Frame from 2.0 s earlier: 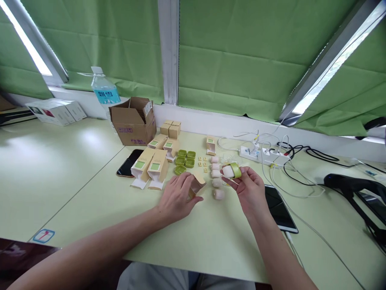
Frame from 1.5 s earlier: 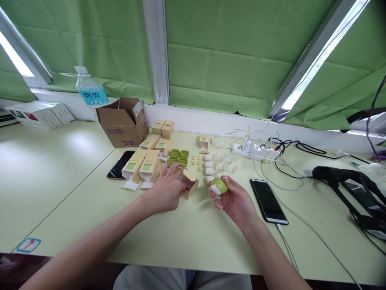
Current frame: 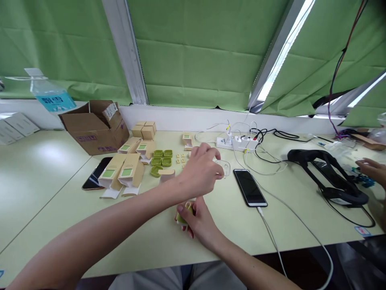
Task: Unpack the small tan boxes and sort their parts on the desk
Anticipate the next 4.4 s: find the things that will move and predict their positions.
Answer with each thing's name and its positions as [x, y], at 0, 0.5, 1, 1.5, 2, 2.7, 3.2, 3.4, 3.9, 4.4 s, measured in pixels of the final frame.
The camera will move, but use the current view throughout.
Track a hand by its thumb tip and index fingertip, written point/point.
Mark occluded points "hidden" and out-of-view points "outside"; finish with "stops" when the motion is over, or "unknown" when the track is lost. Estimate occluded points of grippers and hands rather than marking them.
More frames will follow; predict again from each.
small tan box with green label: [167, 175] [167, 175] [167, 175] [167, 175] [157, 170] [166, 170] [172, 173] [173, 172] [172, 172] [174, 169]
green plastic cap: [181, 211] [188, 221] [203, 185] [194, 175] [184, 189] [184, 190] [184, 191] [185, 190] stops
small white cylinder: hidden hidden [201, 193] [193, 181] [190, 189] [186, 200] [186, 198] [188, 196] hidden hidden
small yellow clip: [184, 202] [191, 214] [189, 203] [187, 194] [185, 185] hidden hidden hidden [188, 180] [189, 177]
clear plastic cup: [223, 169] [218, 169] [212, 169] [207, 169] stops
left hand: [218, 172]/[221, 178] [215, 172]/[217, 171] [160, 155]/[166, 148] [161, 197]/[163, 168] [160, 183]/[150, 161] [169, 182]/[165, 162] [161, 190]/[166, 169] [163, 184]/[163, 165] [168, 186]/[166, 167] [167, 186]/[166, 172]

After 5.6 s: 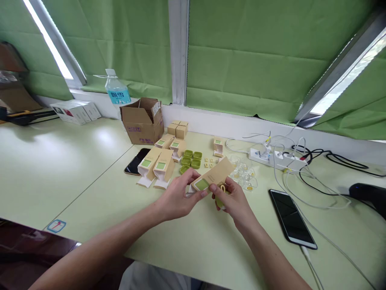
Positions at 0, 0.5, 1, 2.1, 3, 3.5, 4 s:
small tan box with green label: [211, 177] [208, 155] [207, 145] stops
green plastic cap: [221, 200] [220, 201] [223, 195] [203, 186] [204, 183] [204, 183] [200, 185]
small white cylinder: hidden hidden [225, 202] [210, 190] [211, 183] [211, 185] [207, 187]
right hand: [209, 183]/[212, 183] [211, 182]/[211, 183] [224, 174]/[218, 182] [217, 178]/[212, 179] [212, 187]/[208, 176] [216, 189]/[211, 181] [209, 191]/[203, 176]

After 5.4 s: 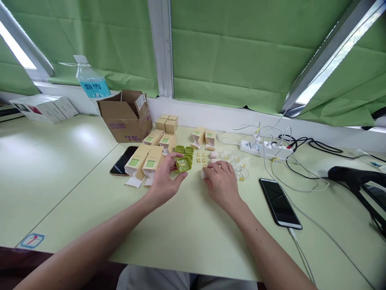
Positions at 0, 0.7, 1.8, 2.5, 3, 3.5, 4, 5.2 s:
green plastic cap: [183, 164] [187, 168] [197, 188] [182, 166] [180, 167] [190, 169] [187, 168] [187, 168]
small yellow clip: [183, 165] [187, 169] hidden [209, 168] [198, 161] [199, 166] stops
left hand: [189, 173]/[182, 158] [190, 176]/[186, 161] [193, 192]/[203, 180] [184, 171]/[185, 159] [178, 172]/[182, 161] [186, 174]/[189, 164] [169, 170]/[174, 170] [178, 172]/[183, 177]
right hand: [209, 177]/[203, 174] [211, 184]/[205, 176] [207, 181]/[198, 186] [217, 171]/[212, 172] [202, 163]/[199, 165] [219, 196]/[213, 201] [214, 210]/[205, 215] [211, 210]/[204, 218]

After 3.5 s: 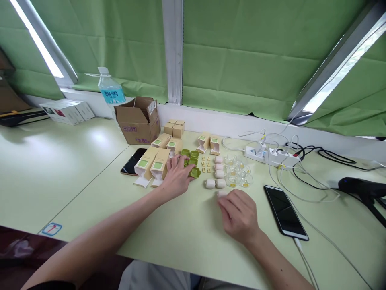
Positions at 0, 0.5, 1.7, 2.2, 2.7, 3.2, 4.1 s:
small tan box with green label: [177, 131] [177, 131] [177, 131] [177, 131] [177, 132] [178, 131] [201, 197]
left hand: [191, 177]/[194, 167] [175, 172]/[179, 173] [184, 175]/[188, 179] [186, 157]/[188, 154] [180, 137]/[179, 129] [178, 134]/[179, 128] [202, 207]/[206, 187]
right hand: [222, 200]/[217, 204] [217, 213]/[209, 216] [214, 213]/[207, 220] [228, 169]/[227, 163] [228, 172]/[227, 165] [226, 171]/[226, 164] [231, 174]/[227, 170]

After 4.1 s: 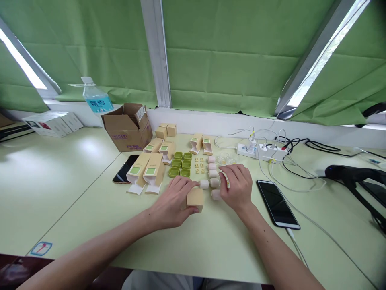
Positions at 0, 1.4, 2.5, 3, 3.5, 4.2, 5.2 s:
left hand: [197, 208]/[199, 188] [190, 209]/[191, 180] [186, 203]/[192, 196] [195, 209]/[191, 185] [191, 207]/[193, 187] [198, 212]/[192, 186] [179, 191]/[191, 184]
right hand: [222, 173]/[219, 169] [208, 195]/[196, 188] [196, 211]/[179, 181] [199, 192]/[192, 173] [191, 196]/[186, 177] [208, 174]/[199, 167] [199, 201]/[194, 196]

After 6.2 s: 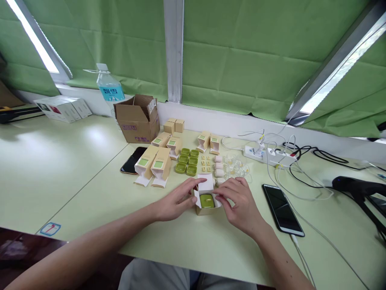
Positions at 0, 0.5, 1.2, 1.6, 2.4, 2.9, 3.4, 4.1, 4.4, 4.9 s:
small tan box with green label: [206, 202] [203, 200] [205, 194] [203, 192] [208, 164] [210, 166] [215, 169] [213, 166] [212, 167] [215, 165]
clear container with green cap: [207, 201] [203, 199] [245, 178] [239, 196] [241, 196] stops
left hand: [196, 199]/[206, 180] [202, 212]/[205, 181] [202, 209]/[202, 179] [201, 208]/[199, 176] [202, 160]/[202, 150] [199, 181]/[210, 160] [202, 180]/[205, 162] [209, 182]/[200, 162] [205, 191]/[201, 167] [213, 191]/[204, 169]
right hand: [220, 193]/[212, 195] [211, 195]/[207, 201] [250, 176]/[251, 177] [244, 191]/[242, 195] [214, 168]/[207, 162] [214, 174]/[208, 166] [221, 175]/[213, 165] [213, 176]/[210, 165] [214, 174]/[213, 166] [219, 170]/[215, 166]

